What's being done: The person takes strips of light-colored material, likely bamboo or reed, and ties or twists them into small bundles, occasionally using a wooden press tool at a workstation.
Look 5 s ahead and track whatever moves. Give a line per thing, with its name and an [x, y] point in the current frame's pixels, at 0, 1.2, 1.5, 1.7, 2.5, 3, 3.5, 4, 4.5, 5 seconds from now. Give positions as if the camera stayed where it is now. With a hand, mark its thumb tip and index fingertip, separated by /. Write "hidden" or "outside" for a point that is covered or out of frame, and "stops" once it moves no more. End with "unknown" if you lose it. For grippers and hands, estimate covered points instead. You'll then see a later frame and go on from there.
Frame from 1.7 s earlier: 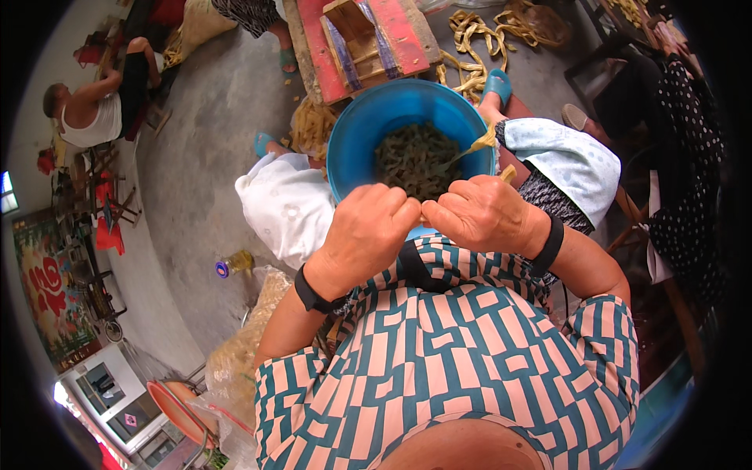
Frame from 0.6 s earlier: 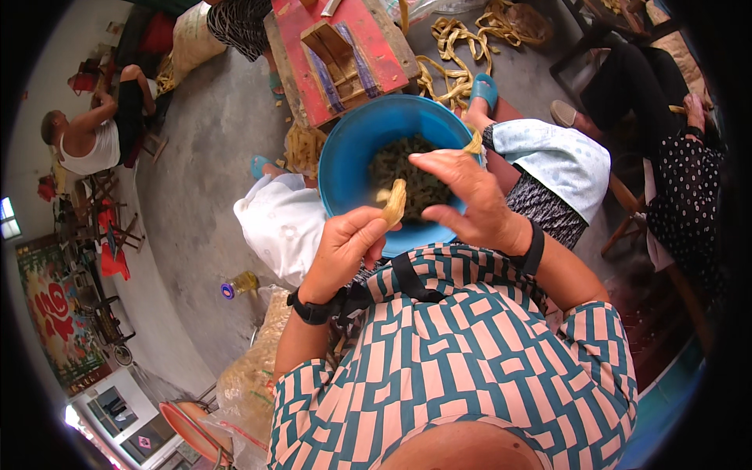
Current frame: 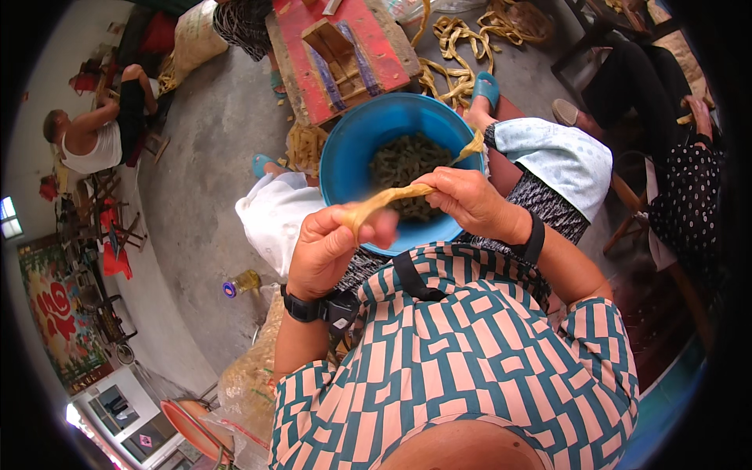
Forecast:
short pale yellow strip: [385, 197] [408, 208] [414, 199] [412, 212] [410, 203] [398, 196] [413, 254] [430, 279] [426, 272] [350, 76]
left hand: [345, 226]/[366, 235] [385, 205]/[391, 197] [397, 212]/[394, 195] [392, 210]/[390, 196] [378, 206]/[380, 217] [357, 191]/[381, 199] [389, 258]/[388, 272] [412, 288]/[410, 276] [390, 280]/[394, 270] [325, 91]/[326, 91]
right hand: [426, 200]/[415, 188] [416, 211]/[414, 208] [415, 204]/[412, 186] [415, 218]/[398, 190] [431, 181]/[424, 168] [428, 194]/[427, 188] [445, 255]/[448, 250] [456, 278]/[459, 271] [451, 276]/[460, 266] [371, 71]/[372, 69]

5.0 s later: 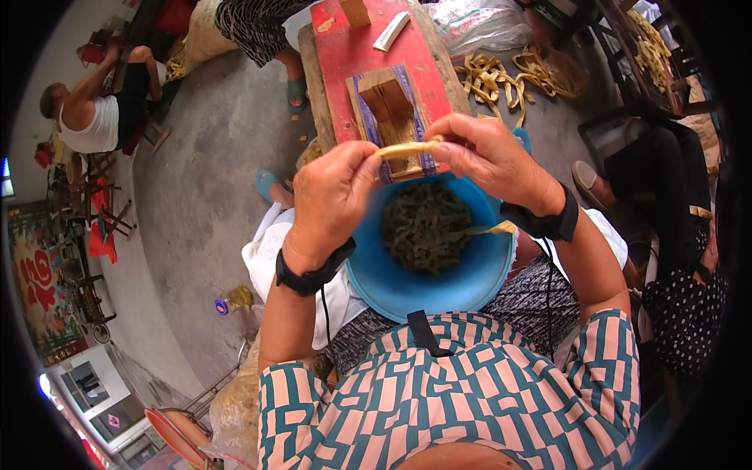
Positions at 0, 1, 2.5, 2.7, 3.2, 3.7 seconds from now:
short pale yellow strip: [407, 148] [467, 218] [449, 340] [462, 379] hidden hidden
long pale yellow strip: [501, 228] [501, 228] [501, 228] [501, 228] [494, 202] [491, 320]
left hand: [377, 160]/[376, 157] [328, 218]/[369, 213] [443, 349]/[445, 341] [446, 383]/[453, 376] [400, 290]/[400, 269] [452, 308]/[455, 299]
right hand: [433, 150]/[432, 143] [479, 223]/[473, 223] [452, 347]/[461, 337] [468, 389]/[484, 376] [482, 208]/[481, 203] [494, 297]/[507, 293]

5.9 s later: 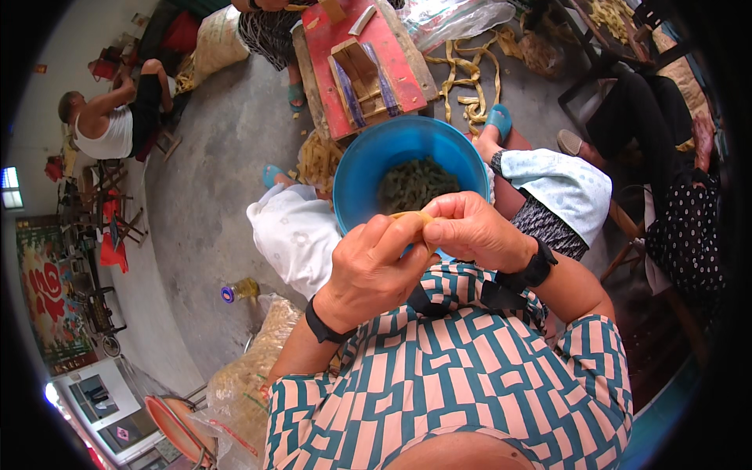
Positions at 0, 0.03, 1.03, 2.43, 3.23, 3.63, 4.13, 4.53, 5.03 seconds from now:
long pale yellow strip: [412, 219] [414, 215] [425, 214] [413, 220] [410, 220] [424, 255] [372, 77] [421, 80] [398, 180]
left hand: [428, 255]/[428, 245] [428, 253]/[429, 243] [421, 244]/[408, 242] [350, 209]/[374, 216] [373, 212]/[376, 193] [410, 273]/[405, 263] [345, 92]/[343, 92] [337, 122]/[341, 116] [383, 193]/[397, 209]
right hand: [432, 226]/[413, 231] [429, 223]/[414, 226] [425, 225]/[417, 197] [451, 223]/[458, 221] [458, 222]/[457, 219] [454, 267]/[460, 259] [401, 87]/[409, 84] [432, 92]/[442, 91] [421, 170]/[421, 160]

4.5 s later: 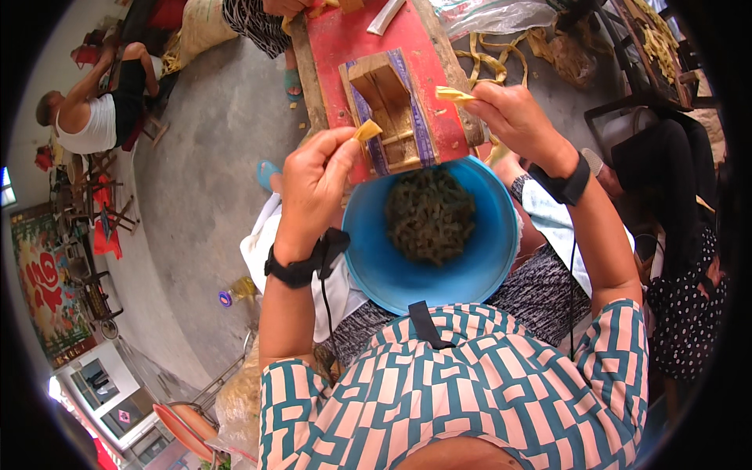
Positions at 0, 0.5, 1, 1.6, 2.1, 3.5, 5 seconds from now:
long pale yellow strip: [454, 95] [430, 240] [442, 257] [451, 265] [443, 258] [424, 246] [442, 273]
left hand: [353, 145]/[357, 136] [413, 249]/[425, 262] [436, 308]/[437, 290] [448, 289]/[451, 285] [410, 259]/[418, 253] [361, 241]/[385, 240] [426, 282]/[426, 270]
right hand: [464, 110]/[475, 108] [455, 221]/[457, 213] [463, 291]/[448, 287] [451, 267]/[451, 270] [454, 268]/[447, 255] [455, 266]/[462, 259] [466, 270]/[469, 267]

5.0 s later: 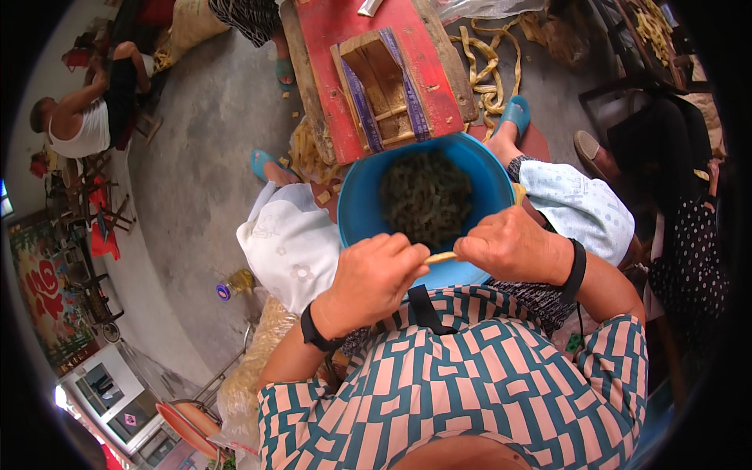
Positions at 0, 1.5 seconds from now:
long pale yellow strip: [439, 257] [423, 233]
left hand: [424, 267]/[423, 255] [412, 225]/[424, 221]
right hand: [464, 255]/[467, 250] [454, 215]/[446, 204]

